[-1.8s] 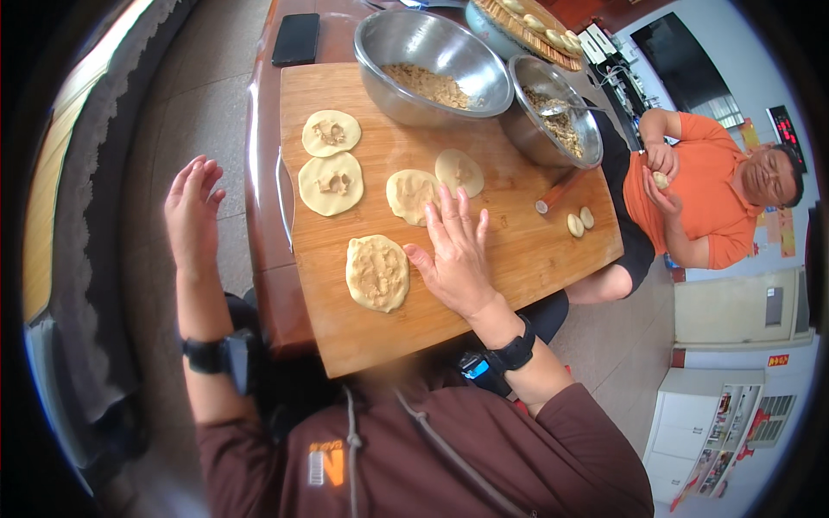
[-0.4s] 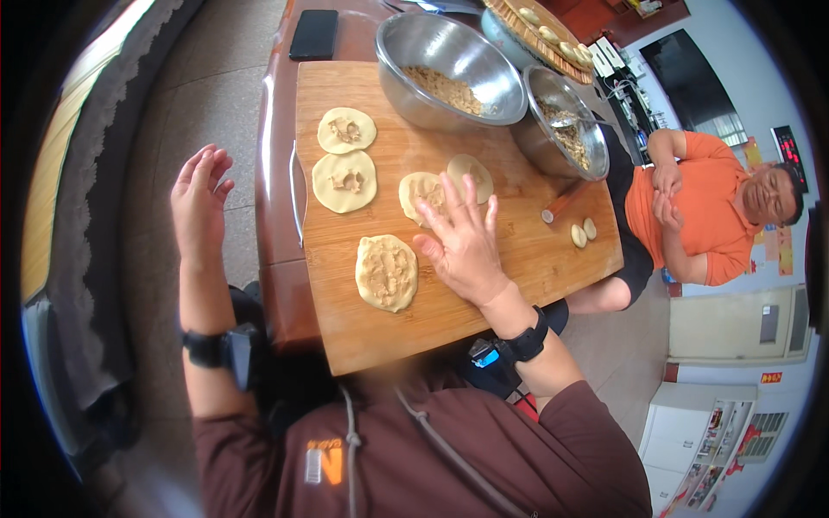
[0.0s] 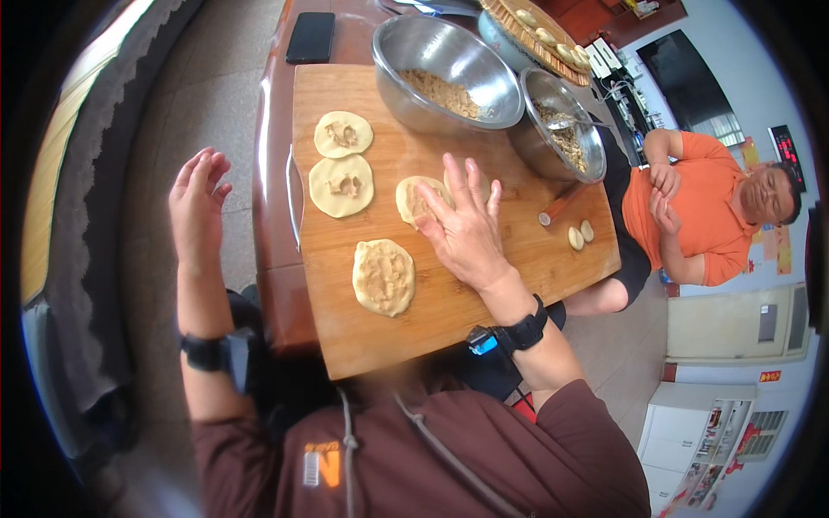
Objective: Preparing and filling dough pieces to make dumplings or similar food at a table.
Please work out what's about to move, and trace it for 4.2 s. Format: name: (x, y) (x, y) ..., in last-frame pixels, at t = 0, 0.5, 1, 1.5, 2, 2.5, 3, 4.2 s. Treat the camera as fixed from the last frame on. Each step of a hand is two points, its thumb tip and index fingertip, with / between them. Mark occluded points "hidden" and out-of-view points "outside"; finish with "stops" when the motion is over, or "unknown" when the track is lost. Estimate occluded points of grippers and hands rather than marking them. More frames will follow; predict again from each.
right hand: (416, 217)/(420, 185) (429, 212)/(432, 182) (423, 234)/(439, 186) (427, 210)/(455, 156) (428, 210)/(465, 154) (454, 206)/(487, 156) (476, 202)/(487, 182) (490, 205)/(479, 175)

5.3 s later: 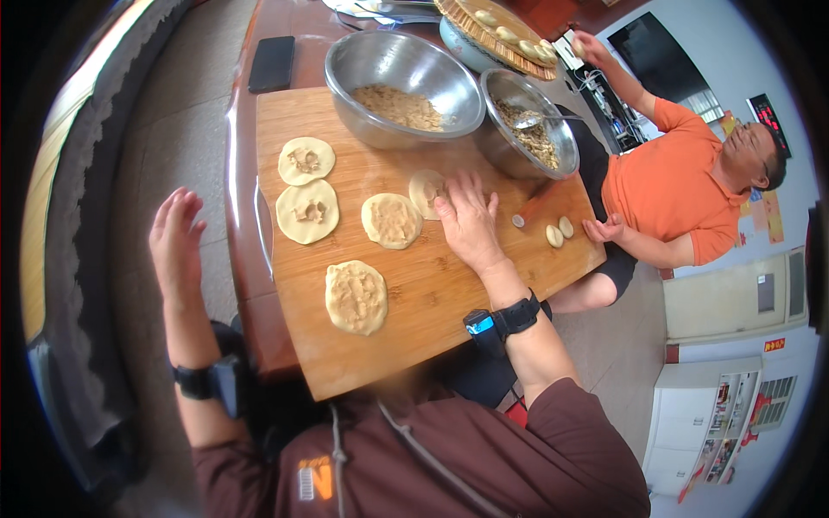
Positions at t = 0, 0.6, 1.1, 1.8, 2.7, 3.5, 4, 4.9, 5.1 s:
right hand: (432, 201)/(443, 181) (418, 211)/(426, 183) (415, 215)/(420, 189) (430, 202)/(434, 178) (431, 205)/(433, 179) (430, 191)/(432, 173) (443, 179)/(432, 166) (464, 218)/(444, 187) (469, 216)/(452, 181)

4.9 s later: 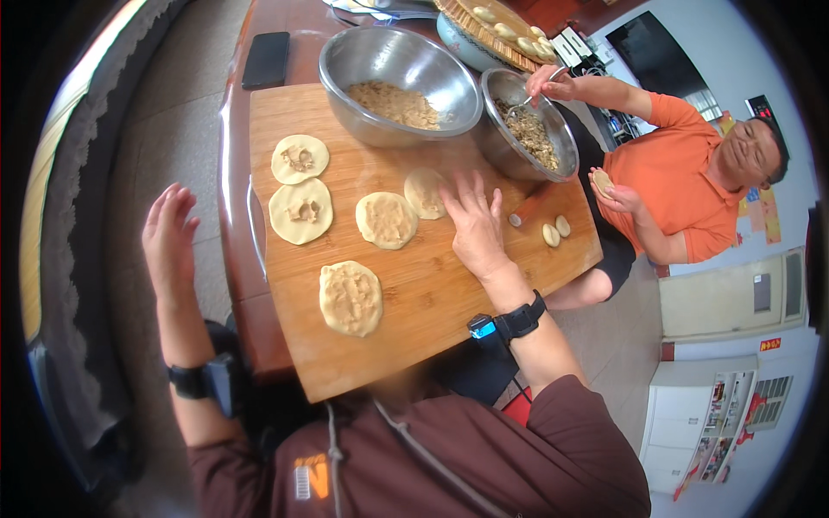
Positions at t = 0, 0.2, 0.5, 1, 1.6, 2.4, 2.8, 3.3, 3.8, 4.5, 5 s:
right hand: (463, 217)/(442, 186) (467, 215)/(450, 179) (466, 228)/(445, 192) (465, 219)/(448, 185) (441, 228)/(421, 192) (453, 227)/(430, 193) (456, 229)/(435, 191) (464, 231)/(443, 193) (454, 226)/(438, 188) (455, 240)/(433, 207) (464, 219)/(438, 187)

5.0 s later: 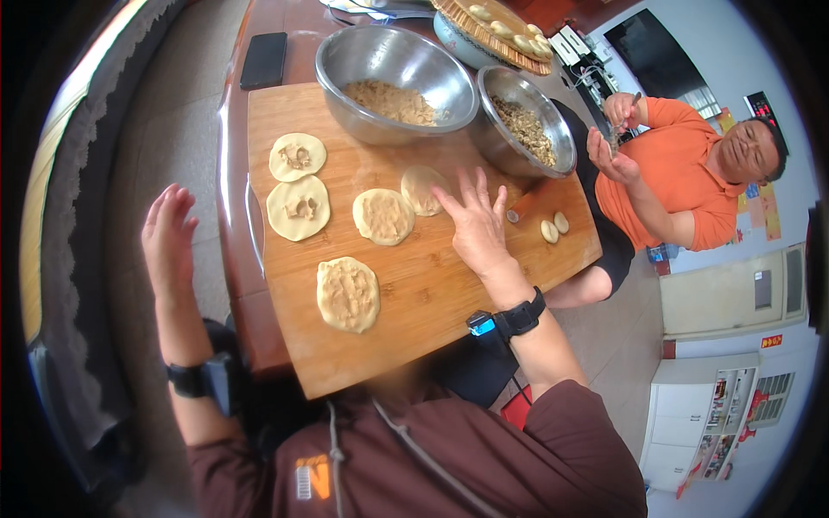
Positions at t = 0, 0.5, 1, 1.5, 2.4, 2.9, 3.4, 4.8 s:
pinch of tan paste: hidden hidden hidden hidden hidden hidden (459, 113) (448, 179)
right hand: (460, 216)/(434, 185) (464, 217)/(440, 187) (469, 212)/(444, 180) (441, 213)/(415, 184) (448, 224)/(430, 198) (433, 209)/(416, 185) (467, 117)/(466, 110) (456, 175)/(455, 173)

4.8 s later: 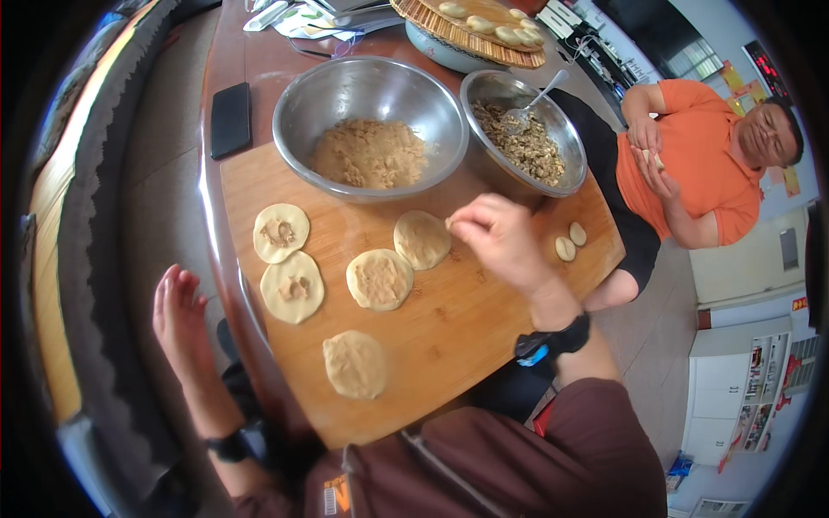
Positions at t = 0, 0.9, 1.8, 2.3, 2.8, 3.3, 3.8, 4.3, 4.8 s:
pinch of tan paste: (449, 224) (429, 249) hidden hidden hidden hidden hidden hidden hidden
left hand: (171, 275)/(178, 260) (175, 268)/(182, 257) stops
right hand: (457, 219)/(457, 216) (450, 266)/(431, 250) (464, 246)/(439, 232) (466, 230)/(440, 214) (472, 254)/(448, 237) (456, 252)/(459, 249) (432, 226)/(441, 220) (433, 226)/(419, 222) (433, 232)/(415, 225)

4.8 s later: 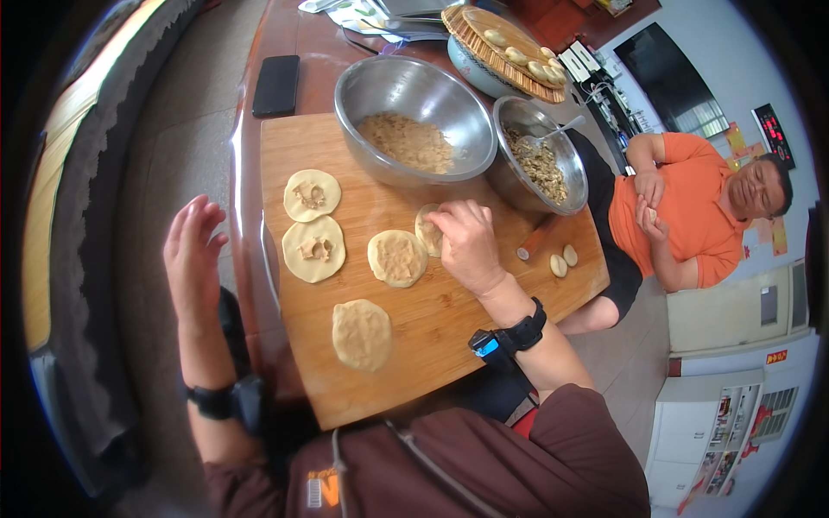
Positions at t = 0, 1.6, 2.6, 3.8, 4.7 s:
left hand: (194, 207)/(204, 194) (192, 208)/(201, 195) (191, 209)/(202, 197) (191, 211)/(203, 197) (230, 289)/(230, 279)
right hand: (445, 226)/(430, 217) (449, 226)/(437, 222) (464, 238)/(443, 213) (461, 236)/(441, 216) (418, 318)/(416, 305)

